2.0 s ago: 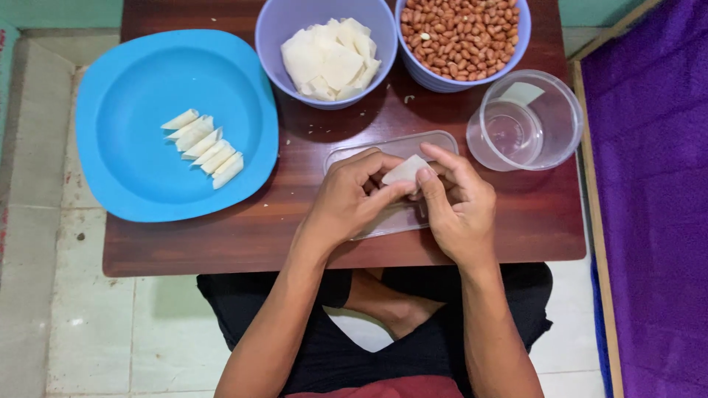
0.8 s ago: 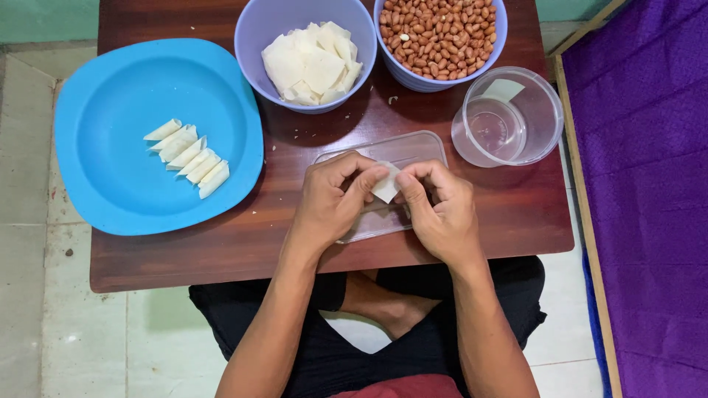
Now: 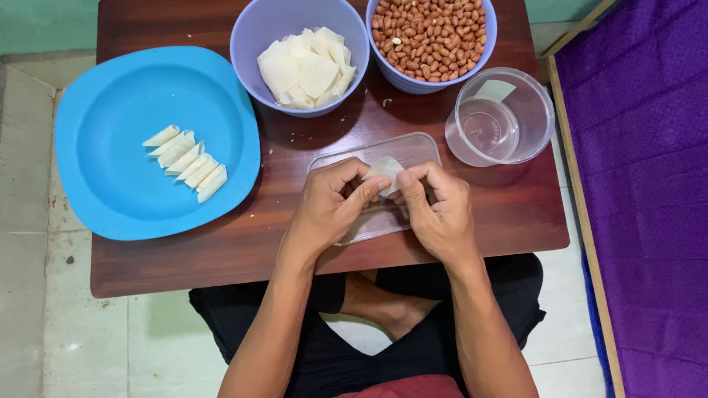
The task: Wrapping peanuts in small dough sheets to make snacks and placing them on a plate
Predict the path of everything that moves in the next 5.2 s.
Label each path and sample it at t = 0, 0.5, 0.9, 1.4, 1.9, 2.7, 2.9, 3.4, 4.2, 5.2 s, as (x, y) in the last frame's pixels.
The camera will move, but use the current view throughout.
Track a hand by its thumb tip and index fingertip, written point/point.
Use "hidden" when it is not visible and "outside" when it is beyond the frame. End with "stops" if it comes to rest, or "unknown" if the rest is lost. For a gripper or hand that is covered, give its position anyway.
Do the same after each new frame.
small white dough sheet: (385, 176) (392, 174) (390, 176) (387, 178) (384, 177) (383, 193) (382, 189) (386, 196) (386, 179) (378, 183)
left hand: (386, 179)/(377, 192) (389, 189)/(381, 188) (387, 193)/(377, 189) (387, 191)/(378, 185) (385, 171)/(376, 193) (382, 171)/(374, 196) (377, 168)/(367, 203) (387, 175)/(371, 202) (393, 182)/(377, 191) (330, 192)/(343, 180)
right hand: (400, 171)/(397, 188) (406, 168)/(402, 184) (403, 170)/(399, 186) (404, 174)/(399, 193) (384, 191)/(391, 200) (395, 183)/(399, 162) (389, 193)/(396, 155) (401, 187)/(399, 151) (406, 173)/(402, 175) (387, 198)/(385, 191)

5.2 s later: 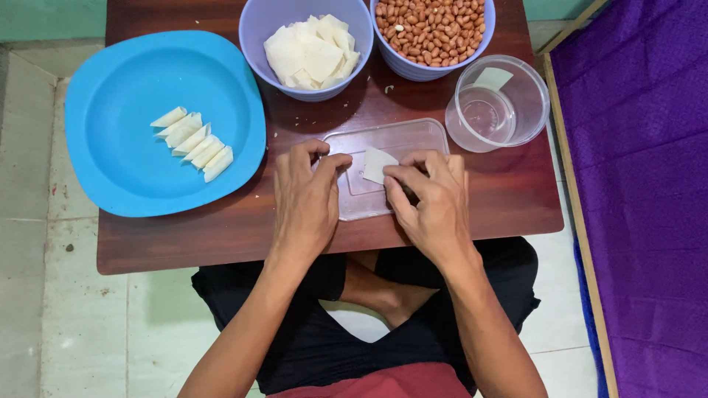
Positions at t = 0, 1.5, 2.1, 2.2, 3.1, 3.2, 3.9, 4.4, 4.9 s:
left hand: (333, 173)/(346, 163) (396, 38)/(401, 4) (396, 37)/(400, 9) (396, 39)/(402, 1) (471, 97)/(485, 72) (468, 109)/(482, 79) (459, 123)/(462, 116) stops
right hand: (389, 179)/(387, 173) outside (439, 8)/outside outside (480, 110)/(468, 106) (477, 117)/(468, 100) (476, 149)/(462, 106) (488, 123)/(469, 113) (483, 126)/(476, 118)

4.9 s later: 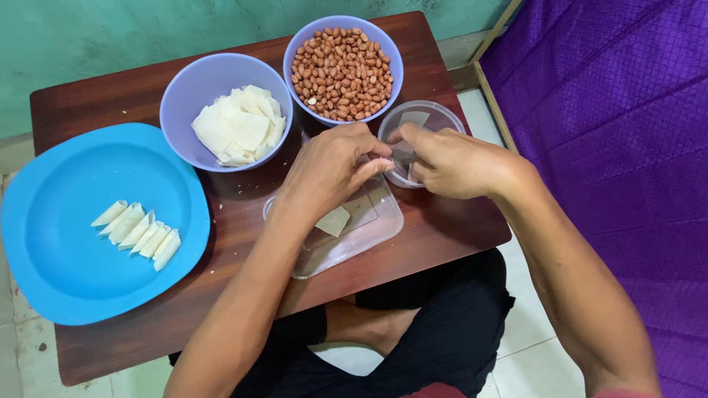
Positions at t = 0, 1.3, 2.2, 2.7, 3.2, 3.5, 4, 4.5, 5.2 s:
left hand: (387, 165)/(387, 159) (388, 168)/(388, 162) (389, 167)/(391, 161) (388, 170)/(388, 164) (341, 111)/(345, 99) (306, 87)/(313, 70) (297, 97)/(314, 85) (322, 124)/(320, 135) (309, 112)/(314, 108)
right hand: (411, 161)/(405, 153) (416, 174)/(385, 137) (422, 191)/(407, 157) (418, 190)/(406, 176) (383, 105)/(366, 87) (340, 94)/(324, 71) (358, 67)/(341, 59) (329, 114)/(319, 75) (357, 105)/(353, 102)

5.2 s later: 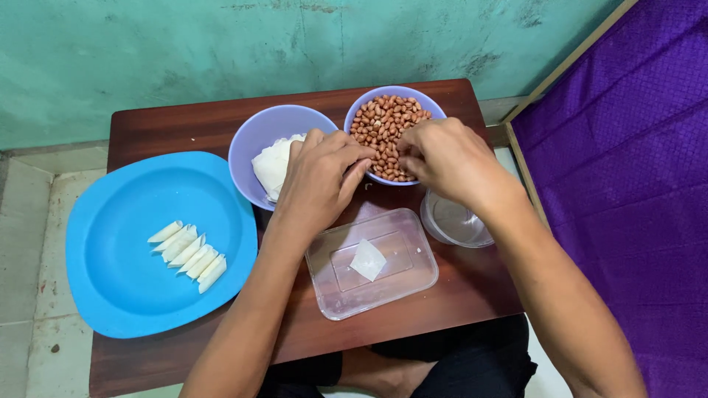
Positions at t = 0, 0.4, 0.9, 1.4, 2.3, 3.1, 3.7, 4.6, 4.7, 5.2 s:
left hand: (369, 164)/(373, 160) (369, 163)/(370, 160) (376, 203)/(375, 197) (373, 286)/(371, 277) (369, 281)/(367, 278) (367, 278)/(366, 268) (368, 277)/(366, 272) (368, 271)/(369, 265) stops
right hand: (410, 161)/(405, 157) (396, 156)/(397, 153) (391, 231)/(386, 223) (378, 284)/(375, 272) (378, 280)/(374, 274) (375, 280)/(371, 275) (375, 274)/(374, 270) stops

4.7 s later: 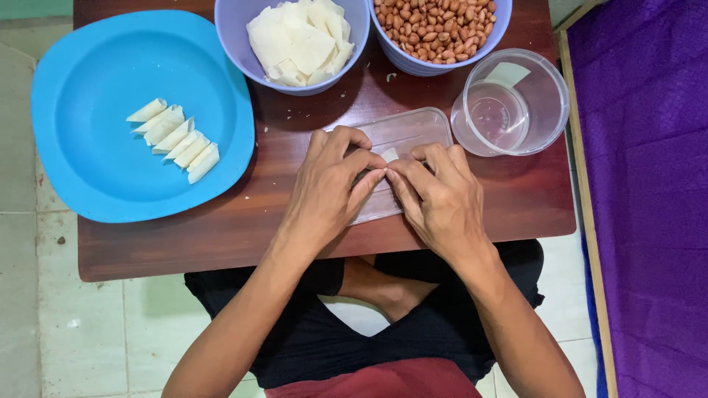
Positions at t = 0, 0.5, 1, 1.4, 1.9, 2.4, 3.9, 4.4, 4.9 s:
small white dough sheet: (387, 160) (387, 161) (386, 159) (371, 162) (362, 164) (357, 161) (357, 163) (357, 163) (357, 172)
left hand: (382, 174)/(381, 168) (383, 170)/(380, 168) (382, 168)/(383, 164) (367, 158)/(380, 136) (364, 165)/(367, 151) (368, 167)/(360, 158) (366, 169)/(359, 153) (365, 168)/(359, 160) (369, 181)/(359, 168)
right hand: (392, 171)/(393, 169) (392, 173)/(393, 170) (390, 171)/(392, 166) (383, 160)/(376, 165) (373, 157)/(363, 156) (372, 167)/(364, 157) (369, 171)/(361, 160) (364, 174)/(361, 160) (363, 178)/(362, 169)

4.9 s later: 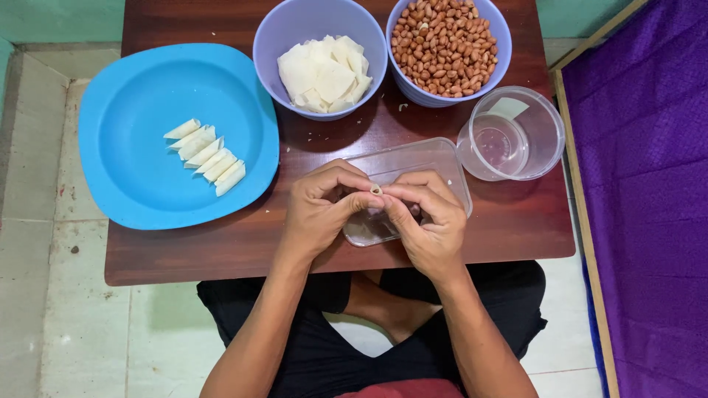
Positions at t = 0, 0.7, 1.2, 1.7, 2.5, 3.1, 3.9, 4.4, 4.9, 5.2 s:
small white dough sheet: (376, 190) (387, 177) (414, 188) (458, 153) (458, 163) (468, 165) (478, 192) (469, 204) (420, 195) (303, 220)
left hand: (387, 199)/(378, 187) (396, 177)/(391, 179) (421, 186)/(416, 188) (460, 150)/(460, 155) (459, 154)/(458, 165) (466, 159)/(464, 166) (485, 196)/(478, 190) (471, 198)/(464, 199) (426, 200)/(420, 198) (321, 228)/(305, 217)
right hand: (381, 196)/(381, 188) (430, 169)/(417, 160) (480, 204)/(476, 188) (550, 143)/(510, 156) (510, 191)/(471, 167) (551, 174)/(535, 158) (488, 218)/(490, 207) (495, 226)/(498, 214) (428, 223)/(430, 207) (308, 232)/(302, 222)

